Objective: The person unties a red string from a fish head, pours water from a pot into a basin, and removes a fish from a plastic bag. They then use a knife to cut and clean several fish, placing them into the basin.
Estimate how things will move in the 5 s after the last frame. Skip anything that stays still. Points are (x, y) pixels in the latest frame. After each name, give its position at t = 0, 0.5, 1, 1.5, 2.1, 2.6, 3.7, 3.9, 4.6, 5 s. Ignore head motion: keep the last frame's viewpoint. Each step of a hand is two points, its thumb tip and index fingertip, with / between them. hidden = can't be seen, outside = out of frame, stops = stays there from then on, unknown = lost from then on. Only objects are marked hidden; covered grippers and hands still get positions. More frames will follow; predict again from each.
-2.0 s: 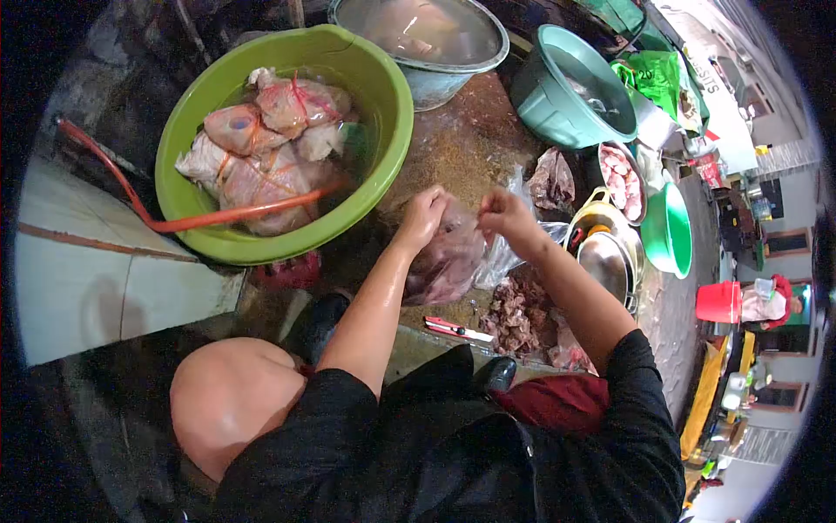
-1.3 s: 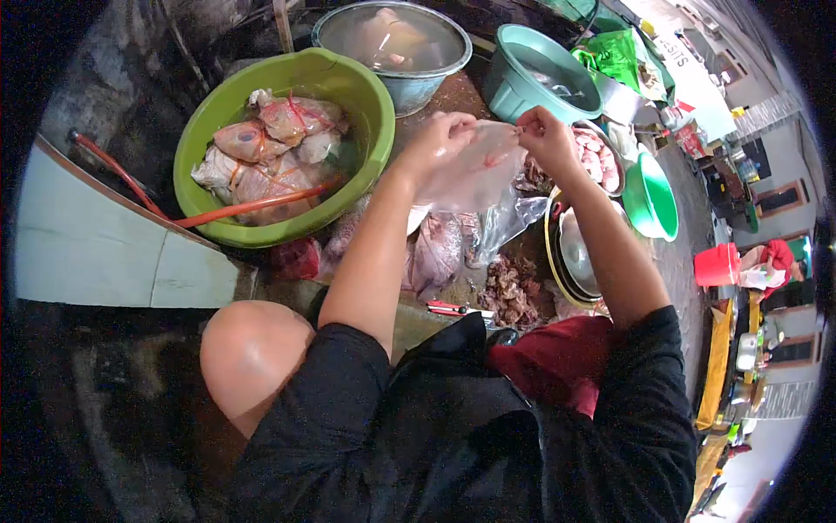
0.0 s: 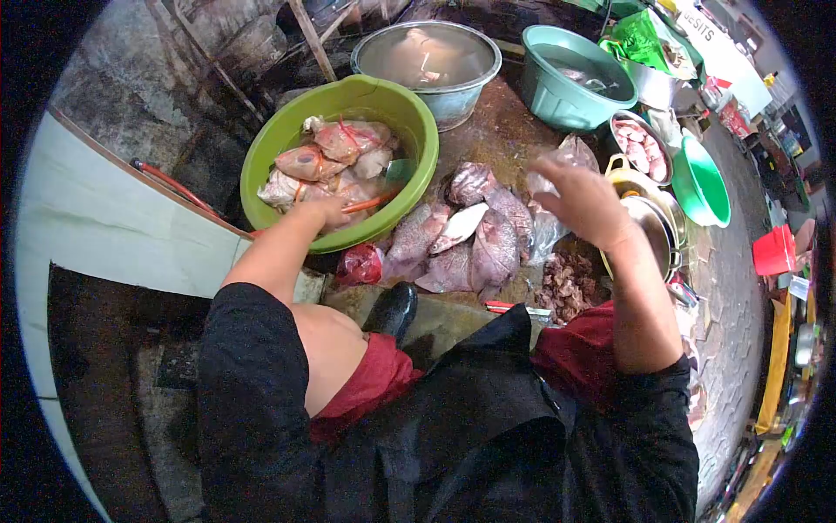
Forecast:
orange water hose: (353, 208) (285, 220) (280, 217) (295, 236) (287, 247) (294, 249) (308, 244) (293, 242) (288, 259) (291, 249)
left hand: (348, 220)/(346, 209) (324, 217)/(329, 210) (265, 239)/(274, 231) (285, 236)/(281, 249) (278, 218)/(289, 215) (304, 217)/(312, 209) (206, 132)/(195, 138) (164, 143)/(158, 156) (136, 173)/(125, 181) (154, 156)/(141, 160)
right hand: (548, 200)/(541, 171) (566, 221)/(556, 205) (534, 225)/(523, 199) (437, 264)/(418, 232) (380, 251)/(378, 243) (405, 257)/(403, 251) (418, 233)/(413, 216) (419, 229)/(413, 219) (424, 250)/(416, 248) (424, 238)/(420, 237)

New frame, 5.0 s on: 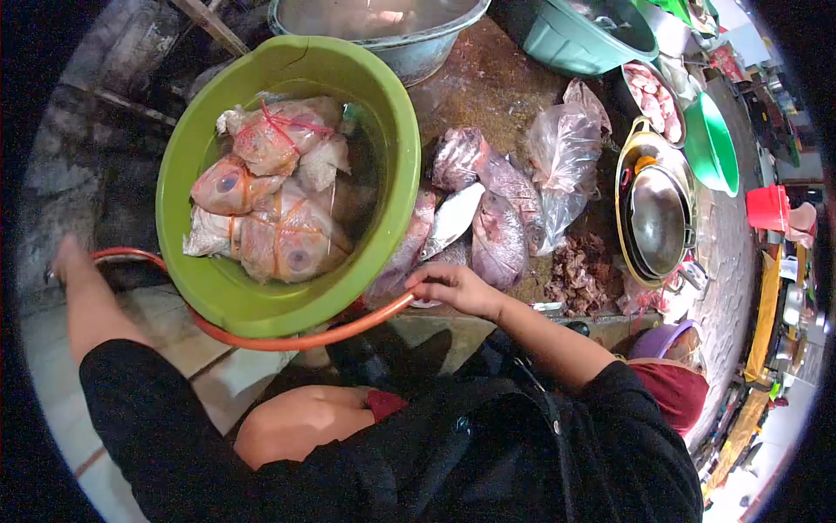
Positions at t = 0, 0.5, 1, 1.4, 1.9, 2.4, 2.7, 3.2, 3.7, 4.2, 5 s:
large grey whole fish: (498, 241) (498, 241) (498, 241) (498, 241) (500, 243) (487, 241) (486, 239) (477, 238) (448, 259) (442, 243) (432, 241)
left hand: (67, 239)/(57, 251) (169, 214)/(154, 170) (300, 425)/(299, 414) (379, 332)/(386, 324) (445, 216)/(446, 232) (452, 239)/(453, 216) (451, 240)/(456, 223) (449, 241)/(468, 213) (450, 271)/(442, 240) (420, 257)/(422, 255) (424, 248)/(411, 226)
right hand: (420, 295)/(412, 290) (431, 247)/(423, 246) (478, 288)/(473, 276) (507, 297)/(506, 291) (520, 272)/(527, 258) (498, 251)/(506, 248) (494, 247)/(499, 242) (483, 250)/(494, 238) (466, 247)/(460, 240) (435, 255)/(434, 251) (425, 211)/(443, 190)

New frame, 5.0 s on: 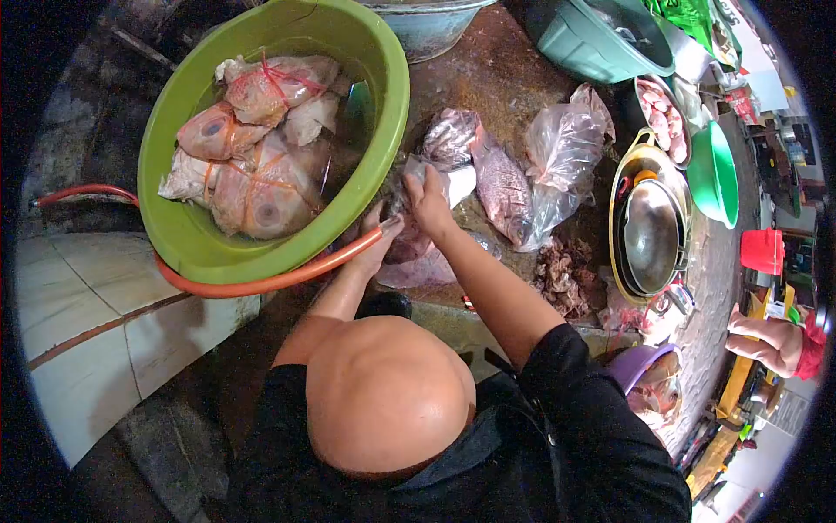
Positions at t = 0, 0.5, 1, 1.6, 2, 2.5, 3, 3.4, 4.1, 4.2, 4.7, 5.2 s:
large grey whole fish: (410, 216) (434, 201) (451, 195) (442, 183) (449, 178) (406, 175) (408, 189) (417, 183) (424, 186) (426, 183) (415, 185) (430, 190)
left hand: (400, 220)/(390, 197) (422, 231)/(424, 199) (431, 225)/(435, 193) (429, 197)/(430, 176) (441, 231)/(435, 184) (398, 202)/(399, 189) (383, 210)/(398, 210) (395, 196)/(391, 191) (408, 195)/(385, 174) (410, 194)/(383, 169) (412, 188)/(389, 169) (406, 196)/(387, 182)
right hand: (407, 180)/(430, 163) (423, 198)/(424, 192) (442, 208)/(440, 196) (433, 200)/(428, 192) (446, 189)/(440, 185) (418, 184)/(422, 171) (426, 223)/(426, 217) (428, 226)/(430, 203) (422, 231)/(416, 207) (419, 235)/(413, 214) (416, 239)/(411, 212) (409, 248)/(410, 230)

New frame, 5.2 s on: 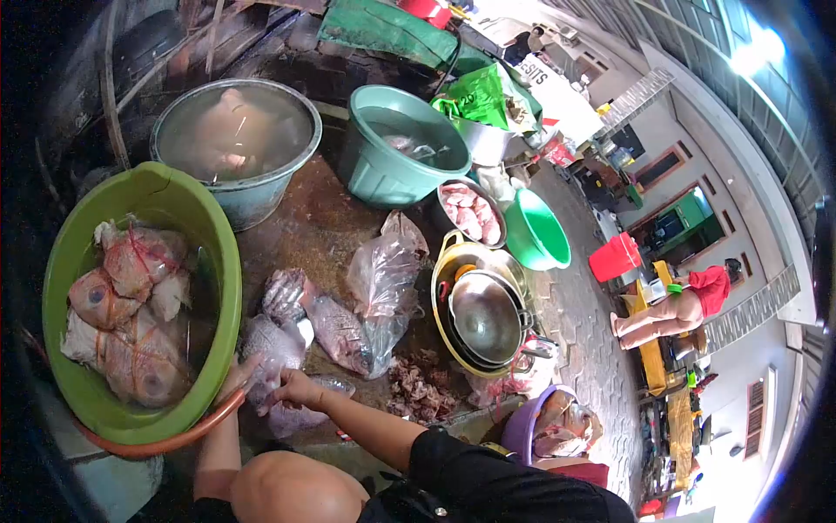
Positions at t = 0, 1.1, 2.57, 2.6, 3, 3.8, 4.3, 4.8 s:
left hand: (258, 357)/(241, 346) (247, 378)/(255, 375) (257, 375)/(247, 371) (258, 375)/(248, 370) (257, 373)/(256, 369) (254, 362)/(259, 362) (271, 353)/(250, 342) (256, 374)/(244, 365)
right hand: (271, 400)/(268, 385) (264, 390)/(259, 380) (268, 391)/(264, 377) (268, 391)/(264, 377) (271, 391)/(271, 386) (279, 379)/(282, 375) (296, 369)/(298, 367) (277, 390)/(279, 393)

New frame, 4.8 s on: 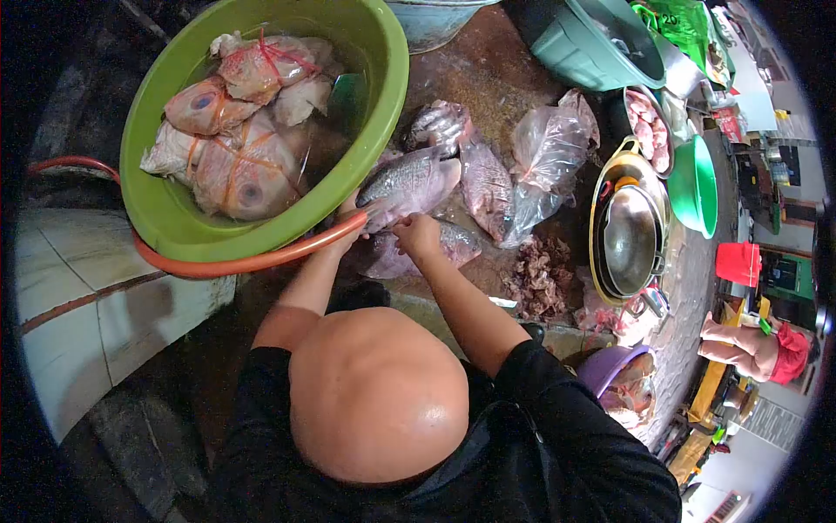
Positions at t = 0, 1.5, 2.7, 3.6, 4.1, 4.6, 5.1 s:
large grey whole fish: (408, 186) (396, 204) (410, 200) (392, 206) (394, 193) (398, 205) (398, 202)
red utility knife: (496, 302) (496, 302) (580, 283) (455, 242) (437, 210) (472, 278) (462, 270)
left hand: (382, 203)/(369, 190) (376, 240)/(372, 246) (440, 238)/(443, 221) (369, 249)/(369, 227) (379, 249)/(383, 236) (389, 237)/(386, 236) (393, 246)/(391, 239)
right hand: (399, 226)/(400, 230) (489, 258)/(489, 242) (505, 274)/(513, 260) (426, 241)/(421, 223) (414, 208)/(410, 204) (444, 283)/(445, 277) (442, 295)/(444, 283)

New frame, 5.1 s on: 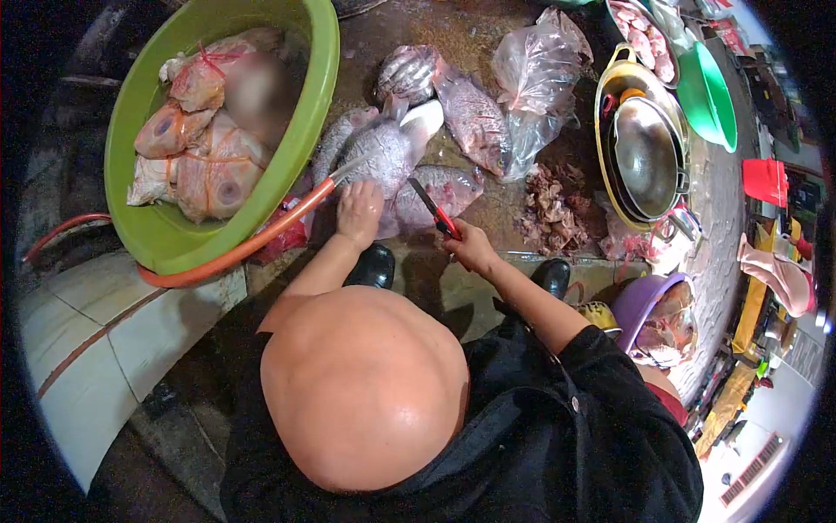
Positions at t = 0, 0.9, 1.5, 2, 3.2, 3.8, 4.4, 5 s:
large grey whole fish: (378, 158) (376, 161) (374, 165) (372, 163) (370, 173) (370, 172) (356, 187) (359, 189)
red utility knife: (439, 214) (406, 227) (410, 230) (410, 224) (392, 227) (414, 235) (424, 223) (427, 221)
left hand: (382, 204)/(378, 198) (364, 206)/(361, 210) (367, 212)/(366, 205) (372, 207)/(376, 202) (357, 224)/(342, 198) (362, 220)/(369, 206) (351, 232)/(350, 225) (339, 195)/(324, 184)
right hand: (445, 244)/(447, 231) (420, 251)/(421, 238) (428, 252)/(428, 243) (423, 239)/(424, 230) (405, 246)/(402, 239) (430, 252)/(426, 243) (433, 241)/(431, 236) (434, 240)/(433, 231)

